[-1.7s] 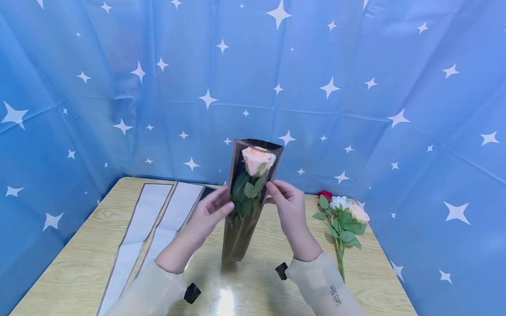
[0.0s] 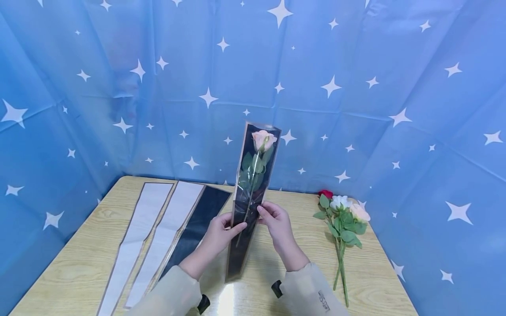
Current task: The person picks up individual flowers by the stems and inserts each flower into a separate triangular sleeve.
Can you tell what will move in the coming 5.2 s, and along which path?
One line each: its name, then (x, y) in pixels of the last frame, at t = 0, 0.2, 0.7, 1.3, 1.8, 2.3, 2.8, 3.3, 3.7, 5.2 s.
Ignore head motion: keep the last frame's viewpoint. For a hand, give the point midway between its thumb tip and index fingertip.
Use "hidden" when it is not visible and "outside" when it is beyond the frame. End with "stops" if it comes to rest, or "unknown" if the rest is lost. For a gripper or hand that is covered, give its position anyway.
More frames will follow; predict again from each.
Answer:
peach rose in black sleeve: (249, 198) (251, 207) (252, 229) (252, 239) stops
left hand: (252, 222) (251, 217) (249, 226) (252, 240) (250, 246) (249, 248) (241, 243) (184, 222) (144, 220) (121, 228)
right hand: (264, 207) (266, 206) (266, 217) (267, 231) (270, 234) (270, 235) (277, 234) (314, 232) (339, 239) (350, 253)

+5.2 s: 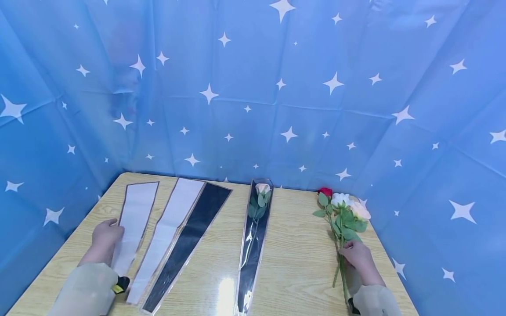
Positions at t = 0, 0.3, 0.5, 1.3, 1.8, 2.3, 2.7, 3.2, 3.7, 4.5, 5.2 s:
white triangular sleeve: (132, 233) (133, 235) (131, 239) (136, 227) (146, 218) (177, 205) (198, 221) (224, 242) stops
white rose: (342, 229) (344, 229) (346, 227) (341, 211) (327, 203) (318, 195) (307, 189) (293, 181) (287, 170) (292, 161) (317, 145)
left hand: (122, 225) (125, 218) (124, 213) (125, 190) (144, 178) (168, 174) (201, 190) (224, 218) (232, 213) (234, 211) (237, 213)
right hand: (350, 251) (351, 247) (353, 244) (345, 227) (333, 221) (323, 217) (312, 213) (297, 207) (288, 200) (288, 189) (296, 175)

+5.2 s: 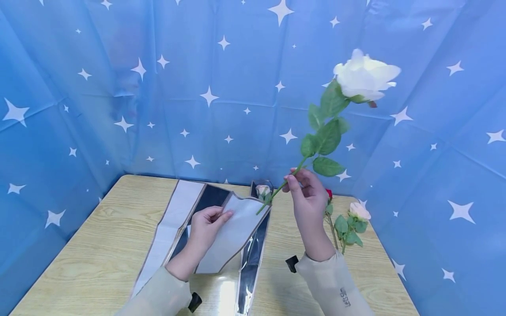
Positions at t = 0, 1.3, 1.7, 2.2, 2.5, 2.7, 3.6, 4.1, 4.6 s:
white triangular sleeve: (225, 244) (229, 242) (231, 240) stops
white rose: (315, 146) (309, 144) (298, 145) (289, 148) (282, 149) (283, 149) (283, 153) (279, 157) (283, 159)
right hand: (295, 176) (286, 171) (279, 174) (271, 176) (268, 177) (269, 177) (270, 175) (266, 180) (271, 174)

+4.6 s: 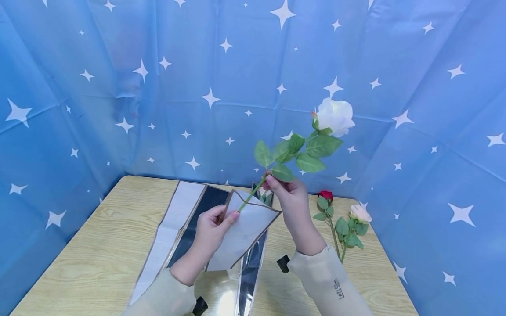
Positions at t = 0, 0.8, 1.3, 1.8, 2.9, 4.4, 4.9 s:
white rose: (285, 161) (276, 164) (277, 165) (277, 166) (266, 172) (262, 179) (260, 180)
right hand: (273, 176) (267, 179) (268, 178) (270, 178) (269, 178) (288, 153) (288, 148)

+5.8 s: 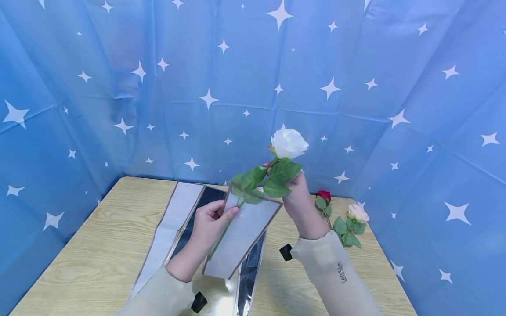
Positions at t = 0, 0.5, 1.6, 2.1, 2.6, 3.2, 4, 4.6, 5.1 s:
white rose: (252, 187) (251, 190) (247, 195) (246, 200) (242, 203) (240, 204) (234, 212) (232, 215) (231, 215)
left hand: (243, 209) (242, 209) (241, 206) (241, 205) (240, 206) (238, 203) stops
right hand: (274, 159) (272, 170) (272, 172) (268, 178) (264, 182) (296, 153) (270, 167) (266, 169) (260, 176)

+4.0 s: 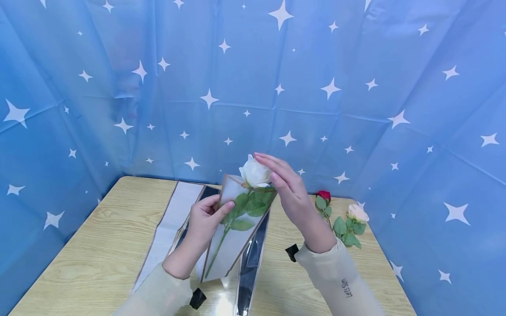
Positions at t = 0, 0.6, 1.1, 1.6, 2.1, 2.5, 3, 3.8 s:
right hand: (270, 167) (267, 169) (261, 175) (263, 176) (258, 179) (257, 181) (255, 185) (257, 185)

